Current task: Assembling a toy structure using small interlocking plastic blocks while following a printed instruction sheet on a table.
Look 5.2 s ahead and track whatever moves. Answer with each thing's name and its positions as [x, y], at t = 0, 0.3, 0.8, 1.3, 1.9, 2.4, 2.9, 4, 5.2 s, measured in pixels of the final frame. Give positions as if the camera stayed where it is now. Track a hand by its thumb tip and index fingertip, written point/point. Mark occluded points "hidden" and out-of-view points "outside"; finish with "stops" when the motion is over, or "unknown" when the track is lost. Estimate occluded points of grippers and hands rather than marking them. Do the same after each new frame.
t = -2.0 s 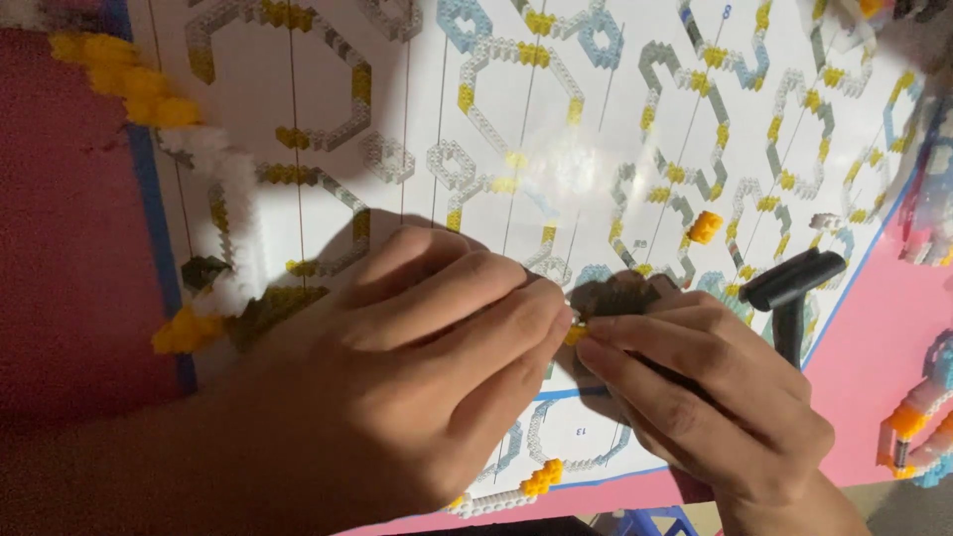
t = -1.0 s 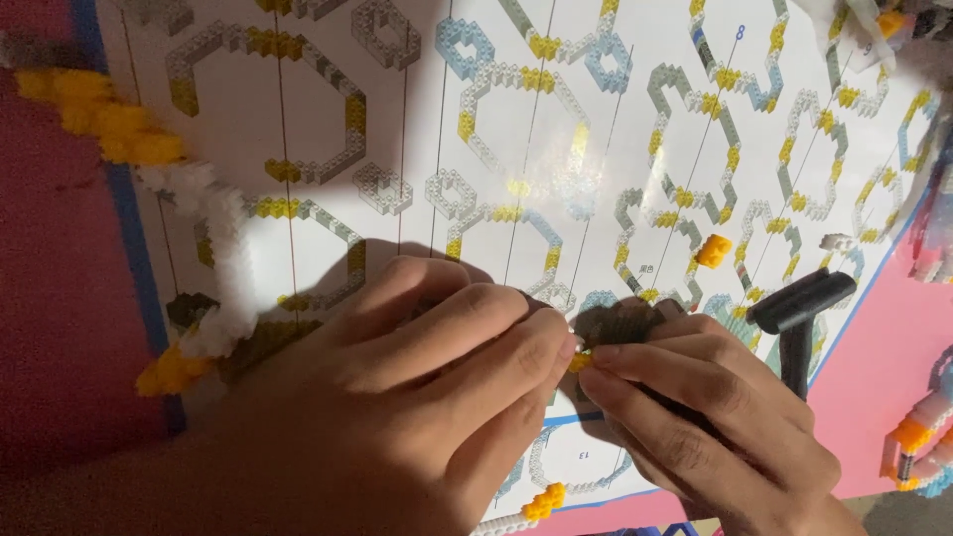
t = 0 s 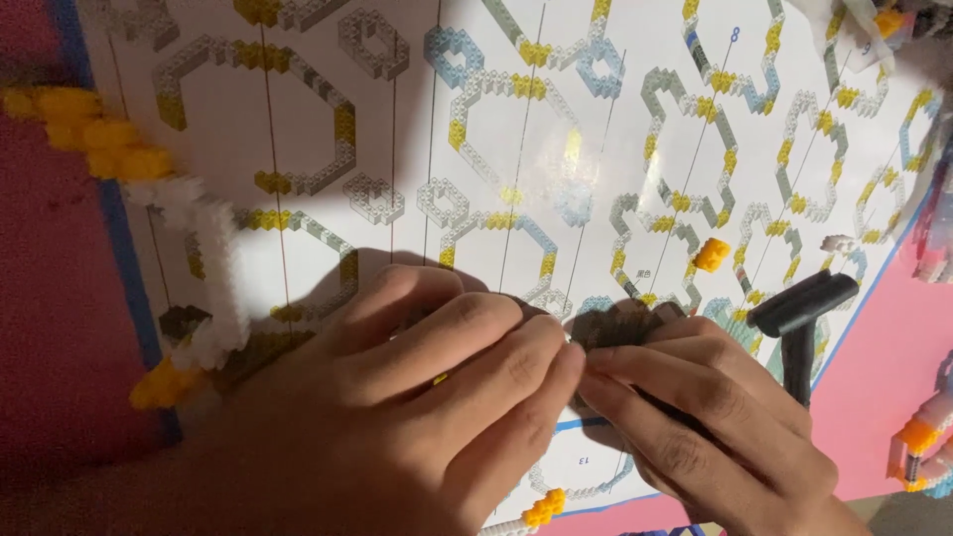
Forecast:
block ring with solid gray bar: [529, 520] [534, 517] [535, 517] [532, 518] [539, 519] [541, 531] [538, 535] [398, 523] outside
small yellow block: [577, 362] [579, 361] [581, 360] [583, 368] [580, 364] [582, 366] hidden hidden [694, 367]
left hand: [553, 361]/[547, 342] [556, 389]/[565, 349] [561, 365]/[541, 355] [559, 393]/[562, 352] [563, 381]/[551, 353] [567, 399]/[552, 353] [566, 405]/[566, 330] [558, 343]/[523, 348] [687, 469]/[673, 404]
right hand: [590, 413]/[583, 381] [583, 413]/[579, 381] [582, 414]/[578, 373] [584, 412]/[579, 382] [585, 418]/[581, 376] [601, 427]/[585, 379] [601, 427]/[585, 378] [681, 423]/[681, 431] [708, 385]/[717, 362]

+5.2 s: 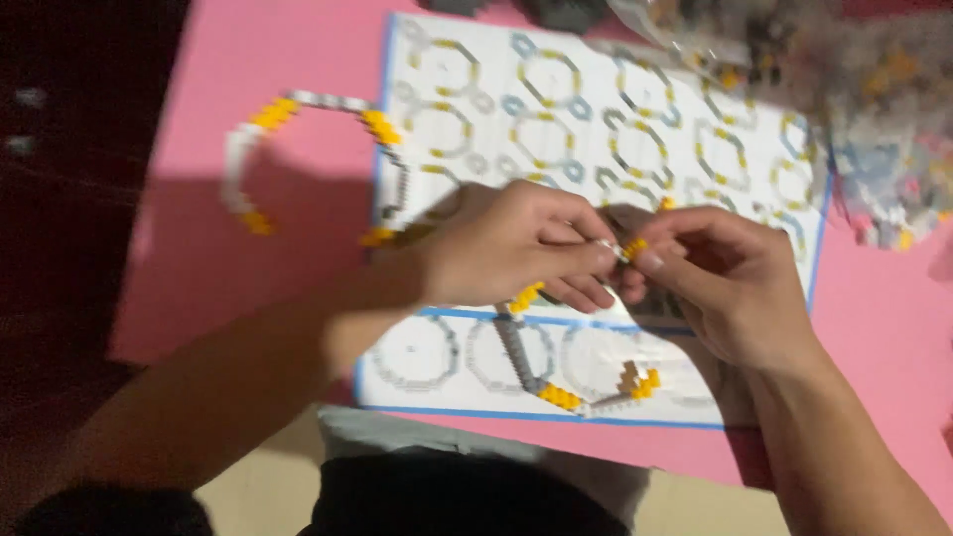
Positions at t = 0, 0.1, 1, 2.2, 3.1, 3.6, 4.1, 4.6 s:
block ring with solid gray bar: [514, 350] [519, 345] [528, 347] stops
left hand: [612, 261]/[619, 261] [610, 257]/[622, 258] [600, 260]/[623, 238] [600, 258]/[622, 241] [601, 261]/[624, 241] [602, 263]/[623, 242] [609, 267]/[621, 252] [618, 272]/[630, 263]
right hand: [645, 259]/[646, 243] [645, 256]/[642, 241] [634, 275]/[650, 265] [639, 273]/[654, 262] [637, 273]/[652, 265] stops

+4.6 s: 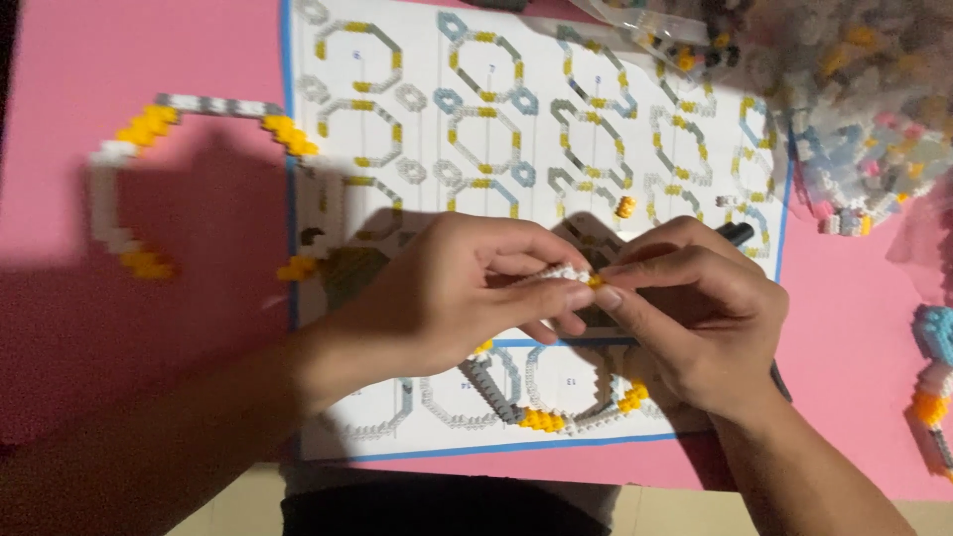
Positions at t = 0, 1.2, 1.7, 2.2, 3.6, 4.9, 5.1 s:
block ring with solid gray bar: [490, 390] [470, 406] [460, 417] [468, 394] [473, 404] [478, 408] [478, 397]
small yellow block: [596, 280] [598, 307] [590, 306] [583, 279] [584, 293] [582, 299] [579, 284]
small yellow block: [625, 207] [633, 207] [622, 267] [619, 295] [594, 298] [595, 306] [592, 291]
left hand: [583, 299]/[595, 281] [583, 313]/[585, 316] [579, 316]/[579, 318] [576, 290]/[592, 280] [587, 316]/[592, 295] [585, 324]/[578, 327] [590, 314]/[575, 311]
right hand: [600, 290]/[612, 280] [657, 215]/[645, 183] [627, 279]/[643, 279] [624, 309]/[636, 282] [603, 304]/[603, 305] [648, 319]/[646, 330] outside

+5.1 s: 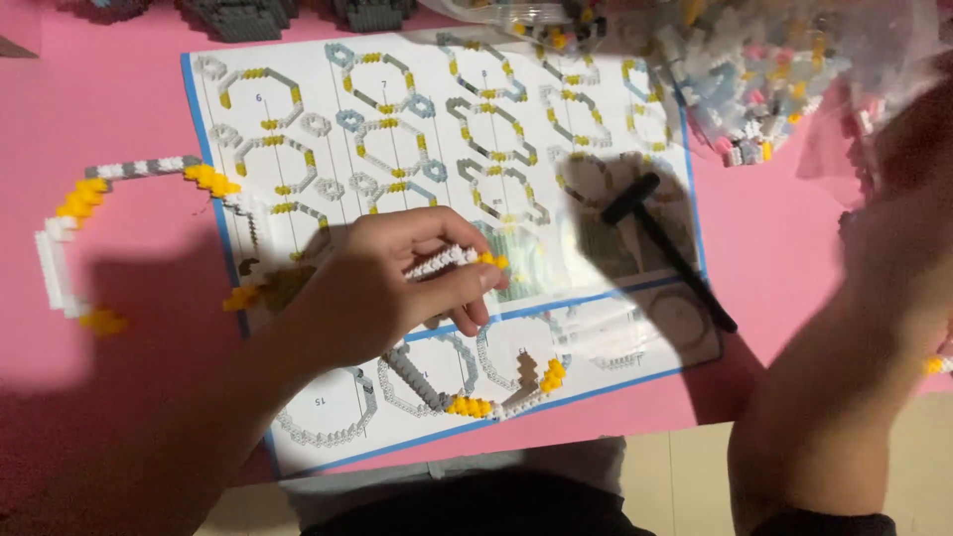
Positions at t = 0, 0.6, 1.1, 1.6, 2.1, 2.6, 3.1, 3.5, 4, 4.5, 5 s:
block ring with solid gray bar: [414, 378] [401, 387] [396, 388] [392, 383] [404, 380] [412, 384] [408, 395] [403, 392] [396, 389] [384, 399] [390, 370]
small yellow block: [487, 258] [489, 267] [489, 274] [479, 267] [487, 269] [496, 277] [501, 290] [505, 291] [500, 289] [482, 290] [471, 245]
small yellow block: [500, 262] [500, 272] [504, 276] [492, 269] [500, 270] [507, 281] [515, 293] [518, 295] [511, 292] [491, 292] [481, 245]
small white block: [628, 154] [634, 136] [619, 152] [579, 221] [636, 212] [687, 205] [732, 198] hidden hidden hidden [725, 203]
tiny yellow block: hidden hidden hidden hidden hidden hidden hidden hidden hidden [559, 223] [527, 242]
left hand: [498, 282]/[492, 284] [488, 287]/[496, 288] [466, 245]/[510, 268] [421, 192]/[509, 250] [466, 231]/[509, 261] [480, 282]/[508, 279] [482, 301]/[520, 289] [476, 297]/[512, 281] [474, 301]/[509, 280] [477, 299]/[481, 287] [466, 258]/[487, 234]
right hand: [857, 179]/[932, 84] [638, 163]/[630, 147] [627, 151]/[632, 150] [579, 239]/[579, 213] [652, 204]/[668, 208] [760, 189]/[761, 165] [735, 202]/[741, 193] [617, 79]/[588, 81] [564, 32]/[575, 52] [566, 226]/[562, 213] [535, 260]/[533, 234]

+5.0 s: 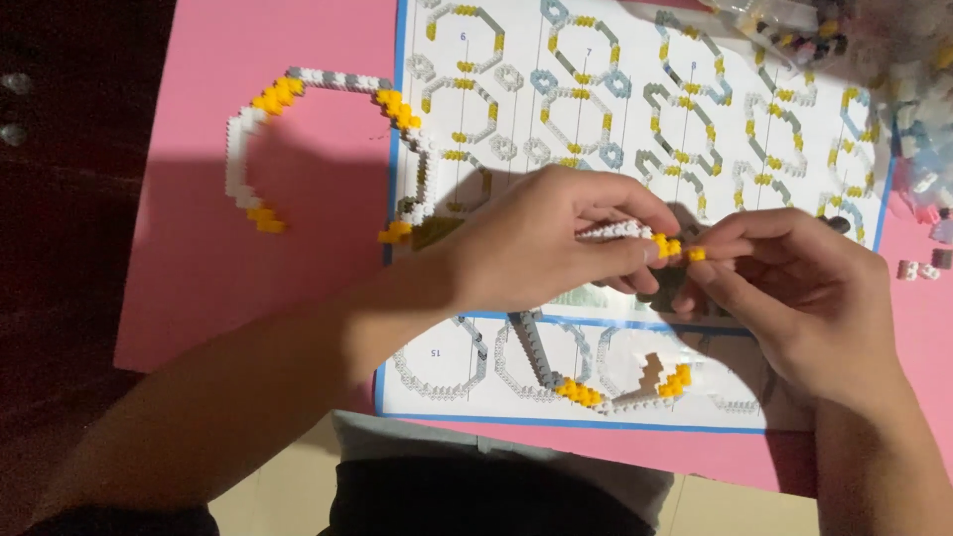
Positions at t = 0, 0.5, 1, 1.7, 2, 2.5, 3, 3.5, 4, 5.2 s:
block ring with solid gray bar: [532, 347] [548, 346] [553, 344] [558, 352] [564, 355] [568, 361] [567, 362] [544, 380] [523, 376] [301, 93]
small yellow block: [661, 244] [667, 240] [668, 238] [668, 241] [669, 241] [667, 248] [662, 247] [664, 299] [660, 326] hidden
small yellow block: [673, 247] [677, 244] [679, 241] [679, 244] [680, 244] [678, 251] [677, 251] [675, 306] [668, 335] hidden
tiny yellow block: [697, 255] [688, 261] [680, 258] [684, 256] [684, 257] [680, 260] [681, 285] [682, 313] [674, 343] hidden
left hand: [657, 257]/[677, 236] [662, 248]/[683, 232] [660, 251]/[688, 231] [661, 257]/[687, 236] [665, 261]/[689, 239] [662, 264]/[686, 246] [683, 270]/[685, 247] [714, 267]/[726, 216] [558, 387]/[515, 360] [279, 67]/[296, 39]
right hand: [700, 276]/[707, 249] [688, 275]/[704, 263] [683, 266]/[698, 265] [691, 262]/[708, 268] [691, 266]/[710, 268] [686, 271]/[698, 273] [924, 194]/[914, 180] [719, 449]/[699, 410] [850, 435]/[899, 475] [432, 187]/[430, 162]

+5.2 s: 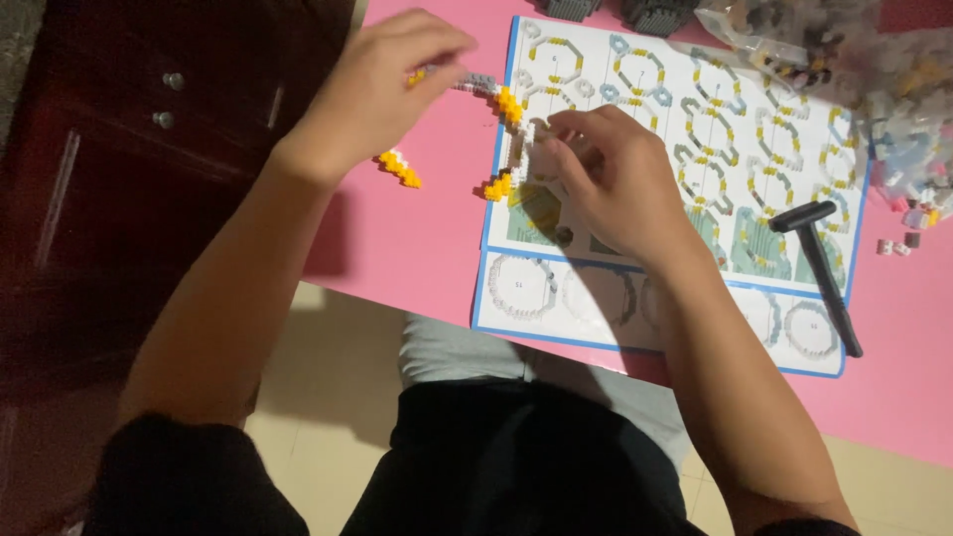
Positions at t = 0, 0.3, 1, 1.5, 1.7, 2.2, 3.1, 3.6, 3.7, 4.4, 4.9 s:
block ring with solid gray bar: [474, 79] [463, 74] [635, 201] [634, 199] [637, 200] [636, 202] [634, 203] [636, 202] [637, 203] [638, 199] [662, 194]
block ring with gray and white striped bar: [474, 88] [462, 85] [622, 206] [617, 204] [621, 206] [620, 206] [618, 206] [620, 205] [621, 205] [621, 200] [641, 182]
left hand: [460, 63]/[472, 47] [378, 100]/[393, 121] [574, 239]/[563, 211] [567, 231]/[553, 216] [569, 233]/[556, 217] [566, 233]/[552, 216] [566, 234]/[552, 218] [568, 231]/[554, 219] [569, 231]/[555, 218] [576, 228]/[561, 213] [580, 216]/[582, 196]
right hand: [553, 142]/[547, 129] [520, 138]/[536, 170] [694, 257]/[691, 243] [693, 248]/[692, 239] [700, 246]/[692, 236] [700, 247]/[695, 231] [695, 248]/[691, 237] [698, 244]/[691, 235] [697, 242]/[692, 234] [698, 241]/[693, 235] [712, 249]/[716, 235]

